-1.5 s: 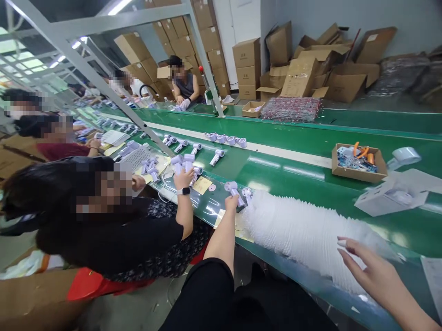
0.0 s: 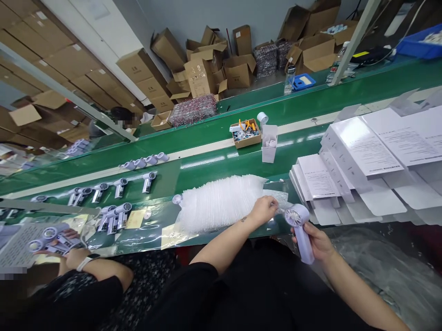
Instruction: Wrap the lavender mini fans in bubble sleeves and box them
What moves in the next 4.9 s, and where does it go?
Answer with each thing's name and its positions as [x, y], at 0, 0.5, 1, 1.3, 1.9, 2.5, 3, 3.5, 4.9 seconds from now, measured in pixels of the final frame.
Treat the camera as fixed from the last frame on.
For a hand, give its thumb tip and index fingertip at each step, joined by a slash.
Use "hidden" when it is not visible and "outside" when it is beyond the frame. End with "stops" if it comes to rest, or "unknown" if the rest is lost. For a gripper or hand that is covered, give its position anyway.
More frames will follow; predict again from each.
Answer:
lavender mini fan: [301, 230] [294, 245] [295, 263] [301, 267] [308, 284] [289, 244] [244, 219] [226, 187] [269, 175]
bubble sleeve: [278, 200] [277, 198] [291, 219] [288, 229] [309, 260] [293, 246] [252, 212] [231, 185] [270, 175]
small white box: [316, 177] [316, 177] [316, 177] [316, 177] [316, 177] [316, 177] [311, 178] [285, 190] [275, 174]
left hand: [277, 208]/[280, 208] [278, 219]/[281, 220] [277, 234]/[279, 233] [289, 252]/[290, 251] [298, 263]/[303, 256] [294, 262]/[301, 232] [234, 192]/[233, 194] [212, 175]/[213, 178] [271, 183]/[270, 176]
right hand: [300, 224]/[295, 220] [292, 234]/[292, 228] [295, 249]/[302, 246] [301, 251]/[306, 251] [317, 293]/[322, 303] [302, 250]/[298, 256] [306, 200]/[313, 204] [283, 211]/[289, 212] [268, 185]/[272, 179]

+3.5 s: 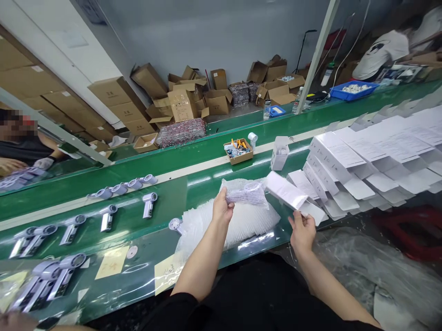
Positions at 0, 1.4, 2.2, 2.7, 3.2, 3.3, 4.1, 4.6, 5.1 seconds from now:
lavender mini fan: [245, 194] [274, 183] [255, 158] hidden hidden hidden hidden hidden hidden
bubble sleeve: [245, 193] [274, 183] [255, 158] hidden hidden hidden hidden hidden hidden
small white box: [289, 194] [274, 183] [251, 164] [261, 158] stops
lavender mini fan: [175, 225] [175, 225] [175, 225] [175, 229] [176, 210] [176, 205] [312, 230] [300, 226] [307, 233]
bubble sleeve: hidden hidden hidden hidden hidden hidden [265, 206] [278, 200] [277, 197]
left hand: [227, 185]/[226, 189] [278, 189]/[275, 183] [271, 215]/[269, 212] [177, 228]/[174, 231] unknown
right hand: [297, 211]/[300, 212] [272, 192]/[275, 186] [258, 164]/[256, 156] [261, 186]/[263, 185] [261, 204]/[264, 205] [265, 200]/[267, 202] [309, 223]/[305, 224] [295, 217]/[292, 216] [301, 220]/[297, 214]

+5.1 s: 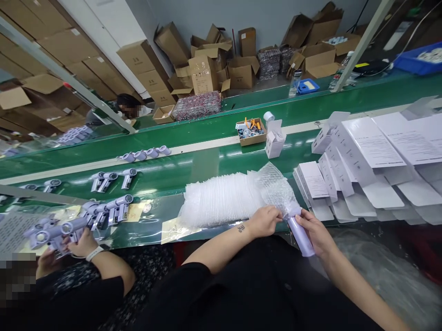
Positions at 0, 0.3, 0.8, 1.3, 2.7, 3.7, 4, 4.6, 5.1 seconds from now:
lavender mini fan: [298, 230] [304, 244] [298, 231] [307, 250] [246, 189] [280, 175] [278, 169] [262, 141] hidden
bubble sleeve: [276, 188] [279, 193] [295, 192] [297, 238] [243, 189] [281, 174] [278, 167] [262, 140] hidden
small white box: [314, 180] [314, 180] [314, 180] [314, 180] [292, 190] [284, 173] [279, 168] [258, 148] [271, 144]
left hand: [280, 219]/[282, 220] [292, 230]/[289, 230] [281, 224]/[283, 225] [291, 238]/[290, 234] [231, 180]/[229, 181] [281, 180]/[283, 177] [278, 182]/[282, 173] [245, 192]/[247, 194] [241, 202]/[242, 205]
right hand: [295, 216]/[294, 208] [297, 223]/[300, 209] [298, 224]/[302, 221] [308, 241]/[312, 247] [285, 204]/[292, 203] [278, 186]/[284, 177] unknown

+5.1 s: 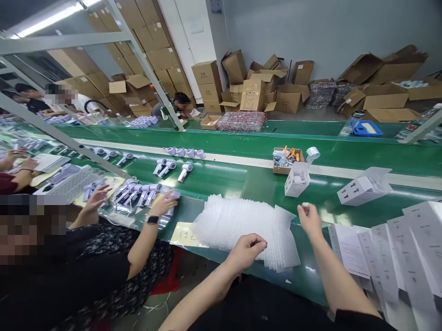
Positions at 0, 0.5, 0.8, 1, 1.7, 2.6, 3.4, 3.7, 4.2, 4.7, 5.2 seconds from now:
lavender mini fan: hidden [197, 206] [201, 203] [201, 202] [333, 276] [320, 302] [343, 316] [338, 315] [333, 278] [312, 253] [292, 236]
bubble sleeve: hidden hidden hidden hidden hidden [310, 256] [308, 246] [312, 251] [328, 272] [312, 252] [290, 233]
small white box: hidden hidden hidden hidden [353, 250] [353, 250] [353, 250] [353, 250] [353, 250] [351, 248] [325, 246]
left hand: [265, 244]/[265, 247] [200, 214]/[201, 212] [203, 212]/[201, 213] [201, 212]/[199, 214] [317, 286]/[312, 278] [303, 257]/[304, 258] [329, 288]/[325, 285] [329, 287]/[331, 288] [327, 262]/[328, 248] [305, 238]/[300, 241] [277, 219]/[272, 216]
right hand: [298, 206]/[302, 202] [284, 234]/[287, 232] [292, 259]/[296, 257] [291, 274]/[294, 271] [335, 269]/[324, 263] [319, 289]/[317, 280] [336, 288]/[338, 291] [328, 287]/[331, 290] [357, 285]/[355, 288] [342, 261]/[351, 268] [320, 258]/[324, 260]

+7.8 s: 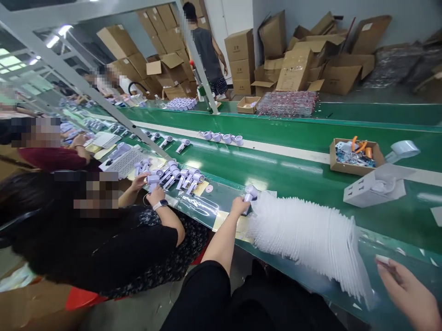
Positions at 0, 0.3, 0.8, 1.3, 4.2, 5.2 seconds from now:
lavender mini fan: [249, 196] [280, 193] outside outside outside outside
bubble sleeve: hidden hidden [363, 273] [429, 302] outside outside
small white box: hidden hidden hidden hidden [417, 274] outside
left hand: [248, 204]/[247, 203] [282, 205]/[280, 204] [383, 322]/[376, 314] [407, 301]/[405, 298] [441, 236]/[410, 226] outside

